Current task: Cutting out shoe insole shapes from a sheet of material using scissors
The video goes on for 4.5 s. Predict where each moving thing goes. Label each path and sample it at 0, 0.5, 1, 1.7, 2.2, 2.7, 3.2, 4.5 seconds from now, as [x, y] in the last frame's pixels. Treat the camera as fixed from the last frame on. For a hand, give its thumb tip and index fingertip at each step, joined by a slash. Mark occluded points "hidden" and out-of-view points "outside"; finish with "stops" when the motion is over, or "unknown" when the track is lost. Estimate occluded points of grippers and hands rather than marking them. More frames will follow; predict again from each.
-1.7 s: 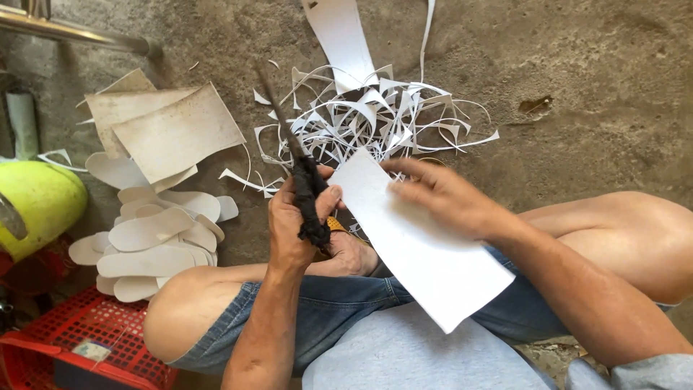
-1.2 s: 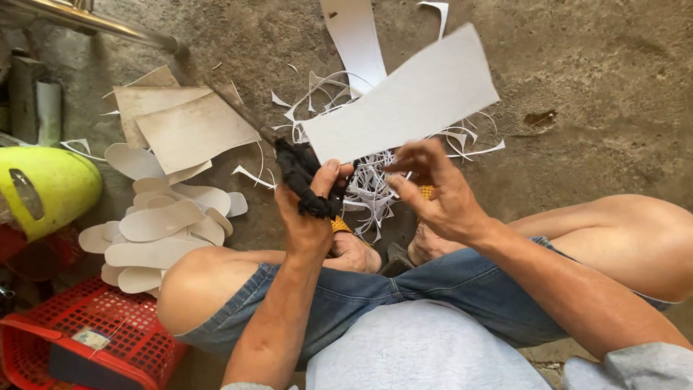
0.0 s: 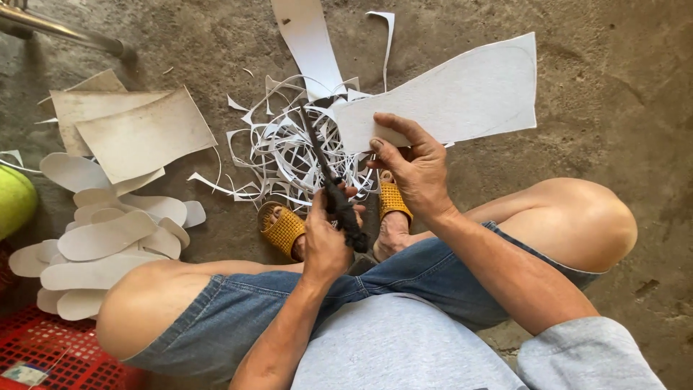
black scissors with wrapped handles: [330, 182] [342, 178] [335, 177] [335, 175] [340, 171] [353, 175] [360, 180] [355, 179]
white insole sheet: [444, 100] [438, 97] [438, 96] [440, 86] [448, 72] [434, 64] [433, 68] [415, 71]
right hand: [373, 143]/[379, 115] [369, 147]/[371, 125] [366, 149]/[368, 130] [370, 147]/[372, 120] [384, 138]/[395, 97] [415, 137]/[418, 76] [417, 135]/[426, 76] [399, 144]/[403, 90]

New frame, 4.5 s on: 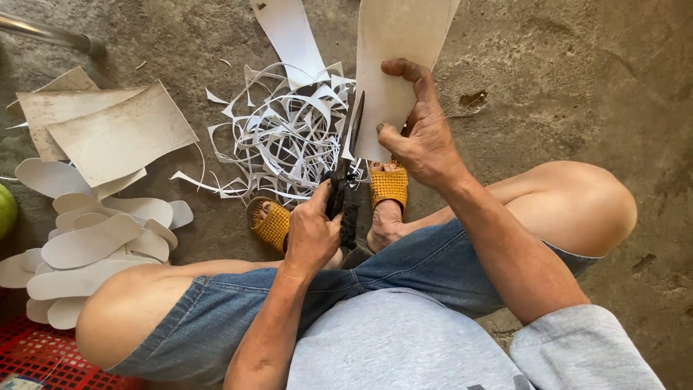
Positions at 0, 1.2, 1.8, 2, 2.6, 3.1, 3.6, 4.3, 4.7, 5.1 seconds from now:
black scissors with wrapped handles: [343, 169] [337, 169] [329, 160] [335, 161] [343, 170] [339, 169] [339, 166] [334, 166] stops
white insole sheet: [398, 49] [373, 63] [375, 60] [392, 59] [397, 79] [391, 87] [392, 83] [382, 91] [385, 92] [377, 96]
left hand: [346, 207]/[340, 184] [342, 207]/[337, 195] [335, 196]/[324, 180] [338, 197]/[330, 177] [347, 204]/[327, 175] [342, 203]/[332, 186] [342, 204]/[331, 180] [340, 204]/[329, 175] [328, 206]/[322, 178] [325, 205]/[324, 175]
right hand: [386, 129]/[387, 70] [365, 144]/[365, 81] [396, 90]/[431, 39] [416, 76]/[417, 74] [427, 68]/[402, 89] [408, 82]/[401, 98] [419, 70]/[374, 85] [400, 85]/[367, 112] [405, 85]/[367, 105] [391, 93]/[351, 114]

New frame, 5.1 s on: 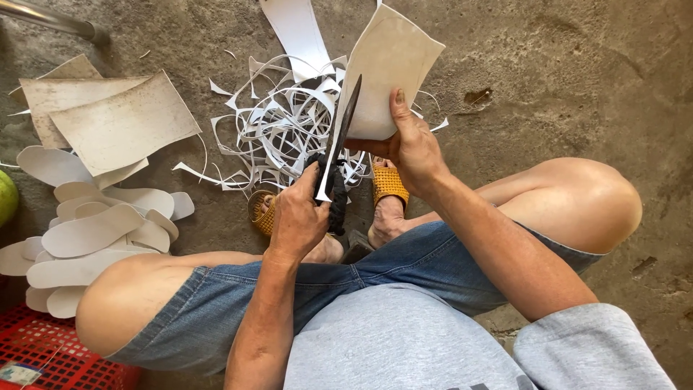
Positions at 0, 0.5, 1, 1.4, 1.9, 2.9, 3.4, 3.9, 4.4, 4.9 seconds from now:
white insole sheet: [383, 87] [379, 94] [367, 100] [373, 101] [370, 110] [369, 123] [366, 129] [366, 133] [360, 142] [375, 138]
right hand: [398, 84]/[356, 105] [393, 100]/[353, 110] [378, 109]/[344, 128] [401, 78]/[375, 99] [391, 85]/[371, 109] [381, 93]/[369, 119] [373, 100]/[363, 125] [372, 99]/[362, 124] [363, 108]/[358, 131] [371, 103]/[373, 125]

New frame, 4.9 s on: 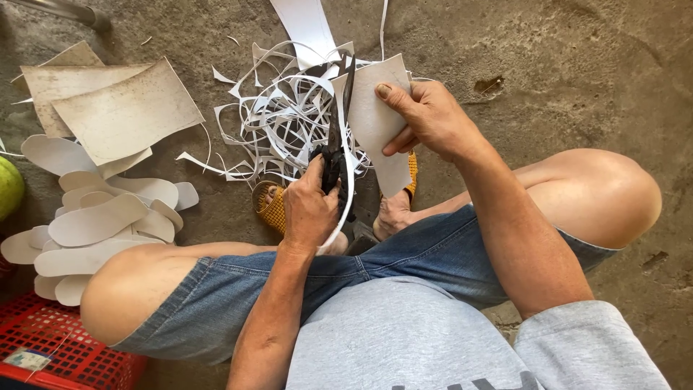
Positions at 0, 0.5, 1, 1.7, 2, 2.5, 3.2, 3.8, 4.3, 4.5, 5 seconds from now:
black scissors with wrapped handles: [337, 138] [337, 139] [347, 144] [352, 148] [353, 149] [357, 153] [354, 153] [331, 142] [328, 136] stops
white insole sheet: [381, 126] [389, 128] [419, 123] [419, 129] [421, 130] [426, 134] [428, 137] [352, 32] [453, 58] [452, 58] [446, 62]
left hand: [339, 184]/[333, 158] [340, 188]/[330, 155] [341, 188]/[337, 171] [345, 195]/[338, 176] [343, 195]/[338, 179] [353, 197]/[344, 181] [339, 199]/[336, 178] [339, 182]/[332, 152] [347, 176]/[335, 149] [336, 178]/[321, 143] [339, 181]/[323, 143]
right hand: [378, 89]/[379, 112] [378, 102]/[387, 123] [390, 94]/[423, 108] [395, 97]/[425, 116] [397, 98]/[429, 116] [396, 106]/[427, 119] [395, 113]/[421, 121] [383, 73]/[356, 89] [381, 96]/[375, 81] [379, 96]/[378, 89] [368, 101]/[367, 97]

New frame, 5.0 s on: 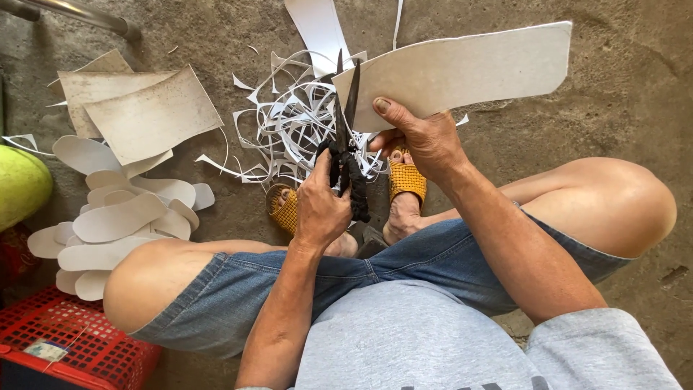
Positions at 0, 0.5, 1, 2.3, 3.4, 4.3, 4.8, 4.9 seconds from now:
white insole sheet: [455, 71] [461, 72] [453, 77] [439, 56] [400, 59] [394, 62] [387, 67] [386, 66]
left hand: [350, 185]/[336, 148] [361, 185]/[346, 151] [356, 186]/[341, 150] [356, 184]/[338, 154] [354, 189]/[335, 156] [354, 182]/[345, 169] [354, 182]/[343, 165] [352, 185]/[337, 161]
right hand: [380, 108]/[379, 105] [382, 100]/[379, 97] [374, 107]/[373, 104] [379, 109]/[374, 111] [390, 95]/[387, 97] [388, 100]/[381, 99] [382, 111]/[376, 108] [383, 111]/[378, 108]

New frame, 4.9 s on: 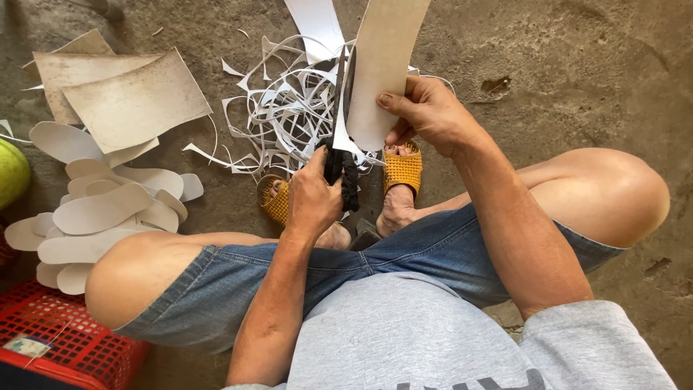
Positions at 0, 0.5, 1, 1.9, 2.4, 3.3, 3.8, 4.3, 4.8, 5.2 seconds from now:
black scissors with wrapped handles: [338, 130] [339, 132] [340, 133] [349, 139] [348, 137] [345, 136] [350, 139] [348, 136] stops
white insole sheet: [384, 52] [383, 56] [387, 58] [396, 77] [392, 77] [378, 94] [385, 96] [380, 104] [376, 110] [375, 110]
left hand: [347, 176]/[331, 151] [347, 176]/[338, 160] [345, 177]/[339, 162] [345, 182]/[340, 172] [347, 184]/[341, 166] [347, 183]/[340, 162] [349, 181]/[343, 166] [345, 183]/[340, 159] stops
right hand: [380, 99]/[375, 97] [380, 102]/[378, 102] [377, 105]/[376, 99] [401, 68]/[396, 82] [396, 76]/[381, 76] [378, 89]/[370, 94] [396, 74]/[389, 64] [390, 82]/[379, 80] [384, 91]/[375, 90] [383, 89]/[373, 88]

